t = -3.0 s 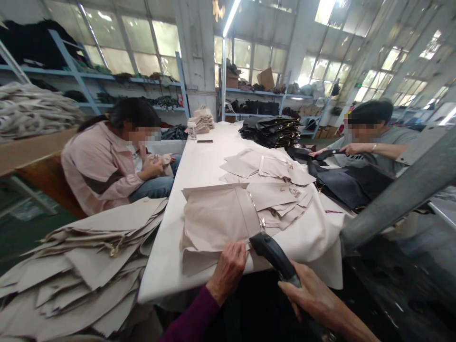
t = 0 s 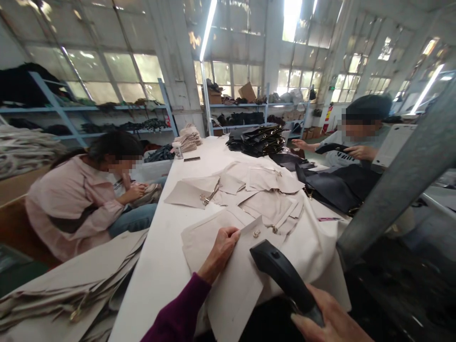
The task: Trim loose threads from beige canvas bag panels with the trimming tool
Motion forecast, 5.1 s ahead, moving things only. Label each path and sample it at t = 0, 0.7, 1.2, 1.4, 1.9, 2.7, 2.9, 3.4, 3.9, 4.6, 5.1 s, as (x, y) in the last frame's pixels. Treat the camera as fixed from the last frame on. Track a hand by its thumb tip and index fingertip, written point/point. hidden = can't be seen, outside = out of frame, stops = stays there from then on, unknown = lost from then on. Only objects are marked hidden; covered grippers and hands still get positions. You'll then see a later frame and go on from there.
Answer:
black handheld thread trimmer: hidden (282, 269) (309, 269) (309, 280) (312, 287) (278, 279) (287, 258) (280, 251) (270, 254) (261, 265) (263, 301)
beige canvas bag panel with zipper: (224, 261) (219, 272) (223, 272) (220, 272) (199, 229) (210, 252) (215, 249) (216, 251) (217, 265) (208, 299) outside
left hand: (243, 232)/(244, 243) (240, 242)/(241, 255) (245, 258)/(244, 261) (243, 259)/(246, 262) (234, 245)/(239, 240) (250, 282)/(255, 280) (251, 283)/(255, 283) (254, 294)/(256, 295) (222, 220)/(222, 222) (205, 239)/(213, 233) (167, 278)/(174, 263)

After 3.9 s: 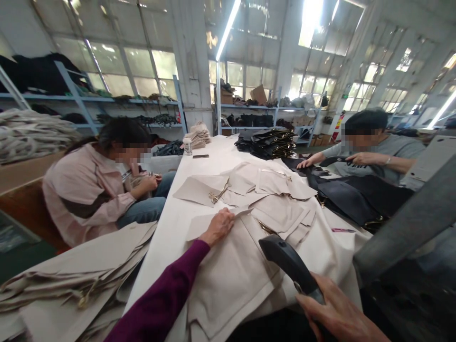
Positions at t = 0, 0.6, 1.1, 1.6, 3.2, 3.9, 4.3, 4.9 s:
black handheld thread trimmer: (289, 261) (285, 273) (290, 314) outside (373, 322) (343, 325) (279, 303) (287, 282)
beige canvas bag panel with zipper: (228, 266) (228, 300) outside outside hidden (207, 268) (206, 266) (210, 251)
left hand: (234, 220)/(234, 222) (223, 239)/(230, 234) (184, 275)/(190, 261) outside/(219, 325) unknown
right hand: (298, 296)/(305, 303) (294, 320)/(294, 319) unknown

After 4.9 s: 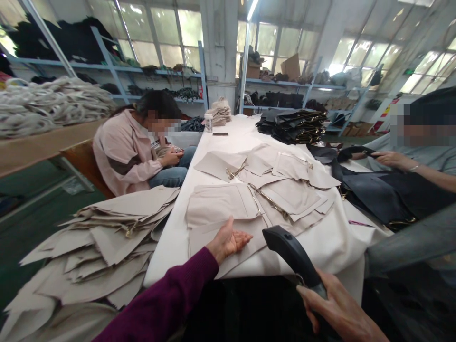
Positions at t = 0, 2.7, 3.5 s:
black handheld thread trimmer: (293, 253) (306, 225) (292, 221)
left hand: (232, 218)/(249, 233) (244, 230)/(250, 227) (238, 223)/(247, 227)
right hand: (295, 285)/(304, 297) (303, 245)/(311, 262) (289, 239)/(295, 250)

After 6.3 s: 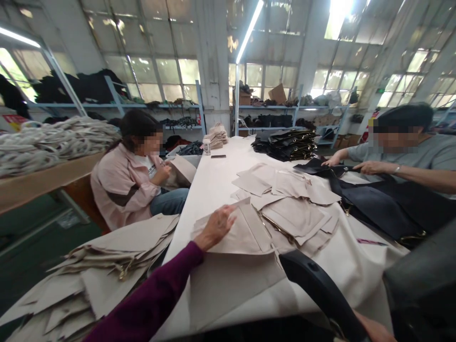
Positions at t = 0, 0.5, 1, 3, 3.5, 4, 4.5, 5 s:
black handheld thread trimmer: hidden hidden (301, 316) hidden hidden (297, 281) (296, 263) (290, 262)
beige canvas bag panel with zipper: (234, 242) (235, 245) (248, 326) (213, 189) stops
beige canvas bag panel with zipper: (294, 218) (294, 218) (294, 218) (297, 213) (299, 215) (293, 245) (285, 286) (290, 289)
left hand: (233, 219)/(236, 210) (234, 210)/(238, 211) (245, 279)/(253, 278) (259, 206)/(257, 203) (259, 201)/(257, 211) (244, 241)/(247, 241) (240, 254)/(241, 259) (239, 258)/(242, 260)

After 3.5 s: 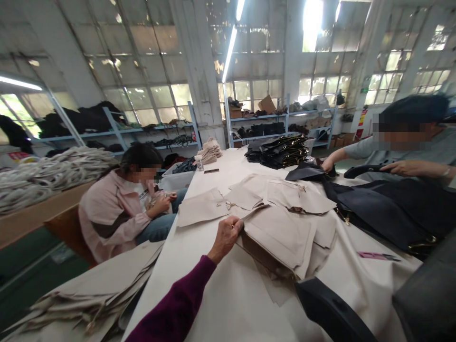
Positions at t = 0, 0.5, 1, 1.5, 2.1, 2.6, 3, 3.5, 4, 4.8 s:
black handheld thread trimmer: hidden (272, 335) (266, 311) (260, 308) outside outside outside (255, 291) (276, 249) (256, 268)
beige canvas bag panel with zipper: (278, 237) (267, 272) (260, 321) (267, 323) (264, 303) (269, 303) (267, 311) (265, 326) (263, 316) (258, 320)
left hand: (241, 221)/(241, 231) (217, 275)/(224, 274) (209, 296)/(212, 301) (210, 300)/(217, 300) (211, 281)/(218, 282) (223, 295)/(223, 303) (232, 278)/(237, 283) (232, 284)/(240, 270) stops

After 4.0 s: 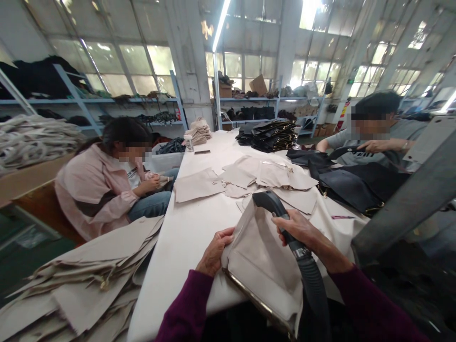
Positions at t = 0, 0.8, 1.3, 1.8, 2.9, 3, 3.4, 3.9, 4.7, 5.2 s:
black handheld thread trimmer: (277, 209) (262, 223) (296, 204) (343, 237) (263, 296) (256, 293) (257, 280) (250, 291) (278, 280) (278, 309)
beige canvas bag panel with zipper: (264, 258) (259, 262) (265, 258) (225, 208) (234, 225) (233, 224) (231, 225) (228, 225) (229, 227) (232, 226)
left hand: (239, 240)/(244, 228) (237, 240)/(241, 230) (234, 239)/(238, 230) (202, 181)/(212, 177) (212, 250)/(219, 244) (212, 252)/(220, 246) (214, 254)/(222, 248) (213, 244)/(217, 248) (214, 261)/(225, 250) (237, 262)/(239, 261)
right hand: (272, 220)/(278, 228) (261, 237)/(268, 248) (290, 216)/(297, 224) (352, 271)/(363, 290) outside (267, 335)/(271, 335) (269, 317)/(278, 327) (264, 330)/(273, 339) (288, 322)/(303, 341) outside

